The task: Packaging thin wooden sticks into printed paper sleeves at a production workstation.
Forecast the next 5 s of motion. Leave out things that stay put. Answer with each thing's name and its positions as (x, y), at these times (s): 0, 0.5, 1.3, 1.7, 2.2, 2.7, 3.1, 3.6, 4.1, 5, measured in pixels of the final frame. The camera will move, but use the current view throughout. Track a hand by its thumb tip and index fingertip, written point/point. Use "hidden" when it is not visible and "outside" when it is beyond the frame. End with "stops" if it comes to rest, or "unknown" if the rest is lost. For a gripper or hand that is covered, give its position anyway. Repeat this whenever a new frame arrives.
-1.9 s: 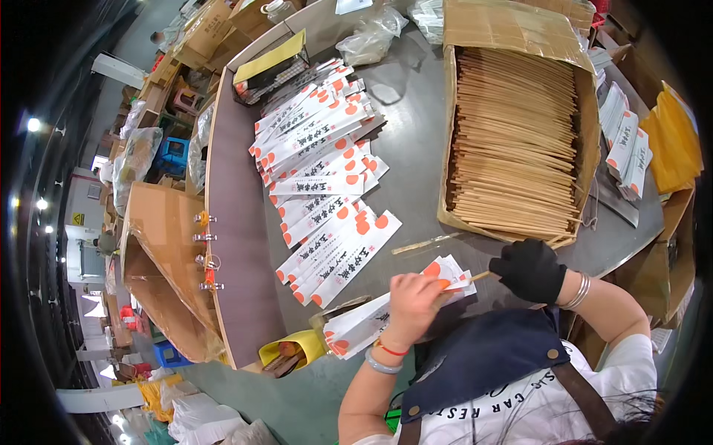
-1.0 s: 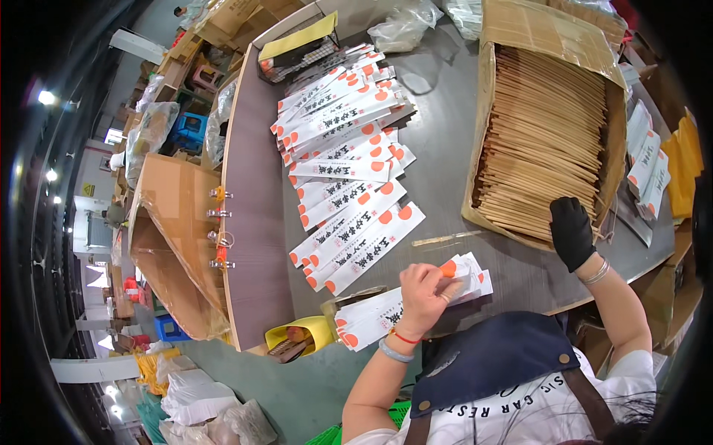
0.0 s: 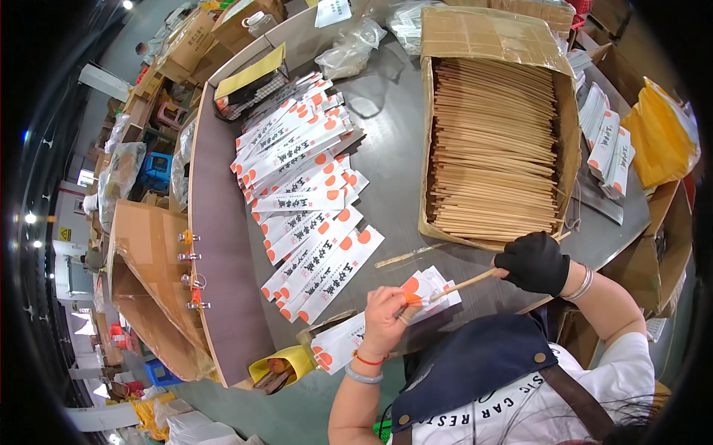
printed paper sleeve: (359, 329) (358, 329) (334, 279) (325, 272) (325, 272) (325, 272) hidden hidden hidden hidden
printed paper sleeve: hidden hidden hidden (359, 328) (361, 327) (373, 318) (341, 276) (329, 272) stops
printed paper sleeve: hidden hidden hidden hidden hidden hidden hidden (359, 327) (362, 325) (372, 321)
pair of wooden sticks: hidden hidden hidden hidden (492, 258) (463, 283) hidden hidden hidden hidden
pair of wooden sticks: hidden hidden hidden hidden hidden hidden hidden hidden (482, 278) (466, 283)
left hand: (423, 306)/(413, 301) (430, 297)/(422, 293) (417, 287)/(406, 270) (420, 302)/(407, 287) (420, 298)/(411, 293) (445, 302)/(443, 294) (408, 279)/(397, 265) (418, 301)/(406, 293) (428, 304)/(421, 297) (441, 299)/(439, 291)
right hand: (498, 276)/(499, 264) (495, 271)/(508, 262) (481, 247)/(485, 206) (508, 220)/(505, 212) (500, 263)/(485, 254) (477, 292)/(462, 284) (498, 229)/(498, 207) (518, 212)/(519, 206) (494, 280)/(488, 272) (479, 289)/(476, 280)

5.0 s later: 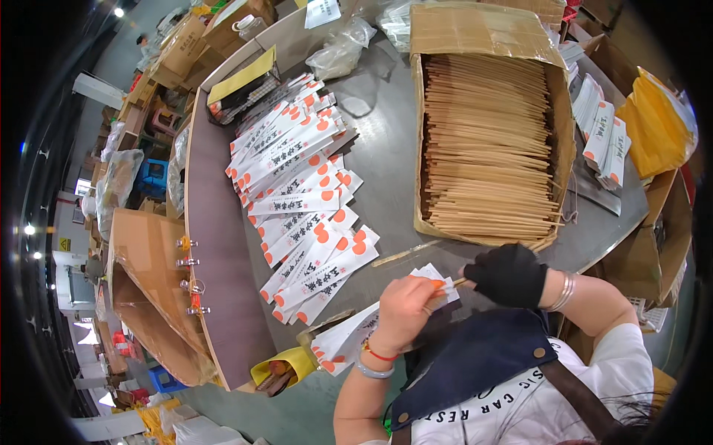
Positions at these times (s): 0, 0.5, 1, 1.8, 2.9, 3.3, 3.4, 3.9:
printed paper sleeve: (369, 322) (335, 280) (335, 280) (335, 280) (335, 280) (335, 280) (335, 280) hidden
printed paper sleeve: hidden hidden (356, 330) (365, 323) (306, 282) stops
printed paper sleeve: hidden hidden hidden hidden (356, 329) (355, 329) (357, 328) (337, 284)
pair of wooden sticks: hidden hidden hidden hidden (491, 248) (487, 265) (487, 267) hidden
left hand: (438, 297)/(435, 289) (410, 290)/(396, 273) (414, 294)/(403, 284) (435, 298)/(427, 294) (416, 299)/(404, 289) (415, 298)/(408, 295) (418, 299)/(411, 296) (413, 284)/(403, 274)
right hand: (476, 286)/(473, 277) (502, 226)/(501, 205) (504, 233)/(504, 214) (485, 282)/(476, 276) (502, 250)/(496, 242) (494, 268)/(487, 260) (491, 271)/(485, 263) (484, 246)/(477, 223)

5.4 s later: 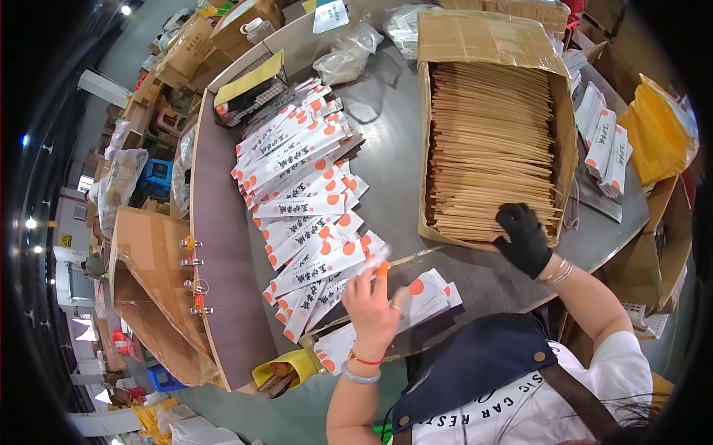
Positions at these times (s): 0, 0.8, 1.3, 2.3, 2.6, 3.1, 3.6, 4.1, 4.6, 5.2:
printed paper sleeve: hidden (359, 333) (361, 327) (315, 284) (315, 284) hidden hidden hidden hidden hidden
printed paper sleeve: hidden hidden hidden (358, 332) (358, 327) (322, 294) (322, 294) (322, 294) hidden hidden
printed paper sleeve: hidden hidden hidden hidden hidden (362, 332) (361, 332) (362, 330) (338, 284) (323, 275)
pair of wooden sticks: hidden (489, 261) (459, 270) hidden hidden hidden hidden hidden hidden hidden
pair of wooden sticks: hidden hidden hidden (487, 272) (466, 271) hidden hidden hidden hidden hidden
pair of wooden sticks: hidden hidden hidden hidden hidden hidden (491, 261) (483, 279) hidden hidden
left hand: (410, 292)/(399, 279) (418, 305)/(409, 300) (436, 297)/(436, 289) (419, 306)/(410, 303) (429, 297)/(427, 288) (422, 300)/(408, 285) (420, 301)/(408, 296) (427, 305)/(420, 301) (408, 289)/(402, 274) (421, 305)/(409, 301)
right hand: (490, 245)/(486, 224) (502, 259)/(497, 251) (471, 275)/(463, 259) (500, 276)/(494, 267) (488, 257)/(477, 234) (500, 238)/(497, 227) (496, 267)/(488, 258) (484, 286)/(489, 279) (488, 250)/(482, 230) (502, 257)/(500, 250)

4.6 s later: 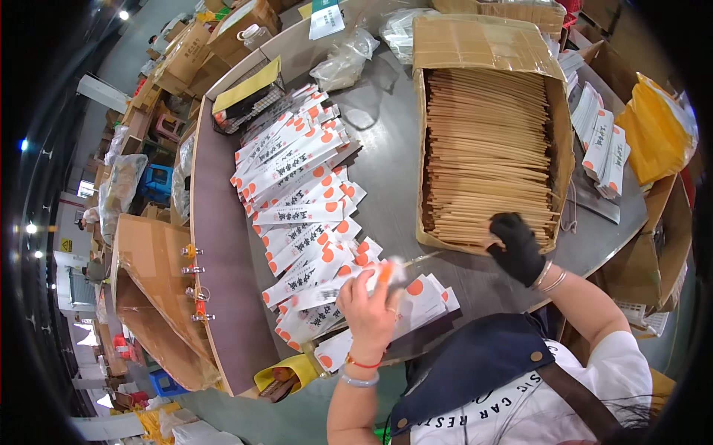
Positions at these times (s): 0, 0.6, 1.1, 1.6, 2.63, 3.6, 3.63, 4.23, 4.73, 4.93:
printed paper sleeve: (335, 291) (321, 283) (321, 283) (321, 283) hidden hidden hidden hidden hidden hidden
printed paper sleeve: hidden (357, 339) (359, 335) (337, 304) (326, 299) (326, 299) (326, 299) hidden hidden hidden
printed paper sleeve: hidden hidden hidden hidden (357, 341) (366, 334) (368, 329) (333, 285) stops
pair of wooden sticks: hidden (489, 257) (465, 285) hidden hidden hidden hidden hidden hidden hidden
left hand: (405, 295)/(399, 281) (418, 310)/(407, 307) (425, 305)/(417, 301) (406, 295)/(402, 284) (421, 311)/(407, 295) (431, 311)/(426, 305) (437, 310)/(433, 304) (420, 307)/(405, 294) (418, 307)/(406, 301) (415, 310)/(407, 305)
right hand: (484, 255)/(478, 235) (499, 262)/(497, 255) (486, 288)/(483, 281) (478, 252)/(474, 238) (514, 214)/(511, 208) (486, 287)/(486, 279) (479, 293)/(479, 285) (504, 223)/(503, 217) (509, 233)/(507, 226) (501, 271)/(498, 263)

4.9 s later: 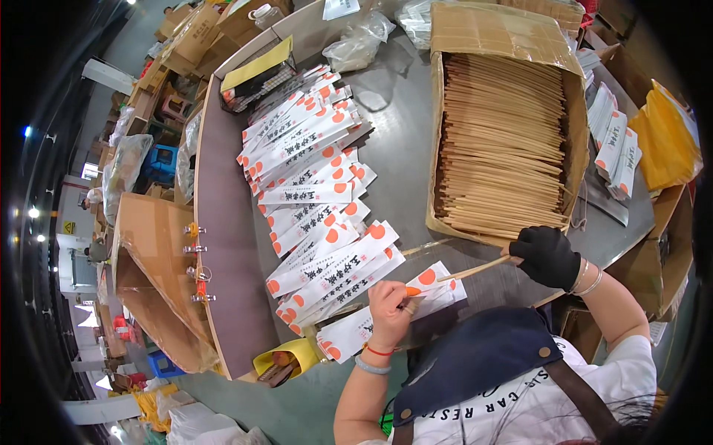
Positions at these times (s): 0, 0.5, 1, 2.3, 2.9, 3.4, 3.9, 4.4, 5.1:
printed paper sleeve: (364, 323) (367, 317) (337, 270) hidden hidden hidden hidden hidden hidden
printed paper sleeve: hidden hidden (364, 324) (336, 269) (336, 269) (336, 269) hidden hidden hidden
printed paper sleeve: hidden hidden hidden (363, 324) (364, 322) (374, 313) (333, 270) stops
printed paper sleeve: hidden hidden hidden hidden hidden hidden (364, 323) (365, 324) (381, 299)
pair of wooden sticks: (499, 260) (473, 267) hidden hidden hidden hidden hidden hidden hidden
left hand: (423, 297)/(415, 292) (437, 285)/(432, 281) (425, 295)/(412, 287) (428, 302)/(415, 285) (425, 292)/(413, 287) (445, 295)/(438, 289) (427, 298)/(412, 278) (425, 291)/(415, 286) (454, 294)/(454, 284)
right hand: (513, 263)/(510, 255) (500, 244)/(490, 216) (516, 221)/(515, 213) (514, 217)/(513, 203) (517, 215)/(515, 205) (492, 278)/(487, 273) (513, 229)/(511, 213) (512, 251)/(504, 240) (464, 297)/(444, 271)

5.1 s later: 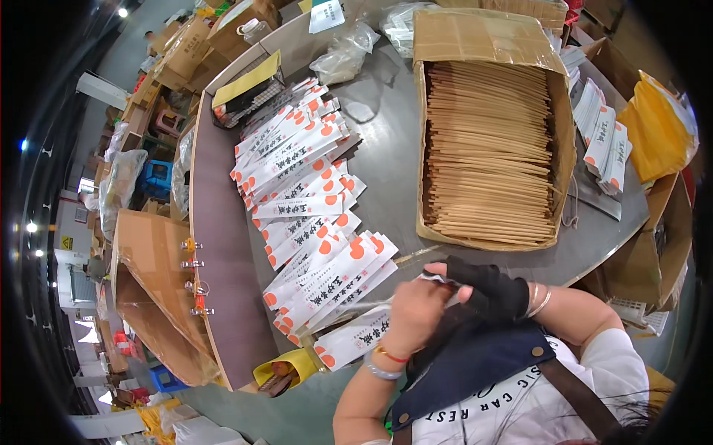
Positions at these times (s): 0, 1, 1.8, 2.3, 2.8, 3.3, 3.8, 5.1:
printed paper sleeve: (375, 305) (330, 277) hidden hidden hidden hidden hidden hidden
printed paper sleeve: hidden (363, 328) (329, 281) (329, 281) (329, 281) hidden hidden hidden
printed paper sleeve: hidden hidden (361, 331) (362, 329) (361, 323) (324, 288) stops
pair of wooden sticks: hidden hidden hidden (492, 260) (463, 269) hidden hidden hidden
left hand: (448, 298)/(447, 288) (422, 300)/(416, 293) (422, 299)/(408, 285) (420, 300)/(411, 295) (423, 292)/(421, 285) (419, 300)/(405, 283) (415, 299)/(403, 285) (425, 303)/(415, 299)
right hand: (457, 300)/(436, 276) (500, 267)/(492, 261) (504, 232)/(504, 224) (503, 265)/(501, 256) (486, 251)/(478, 228) (493, 214)/(494, 209) (608, 317)/(606, 311) (491, 279)/(482, 269)

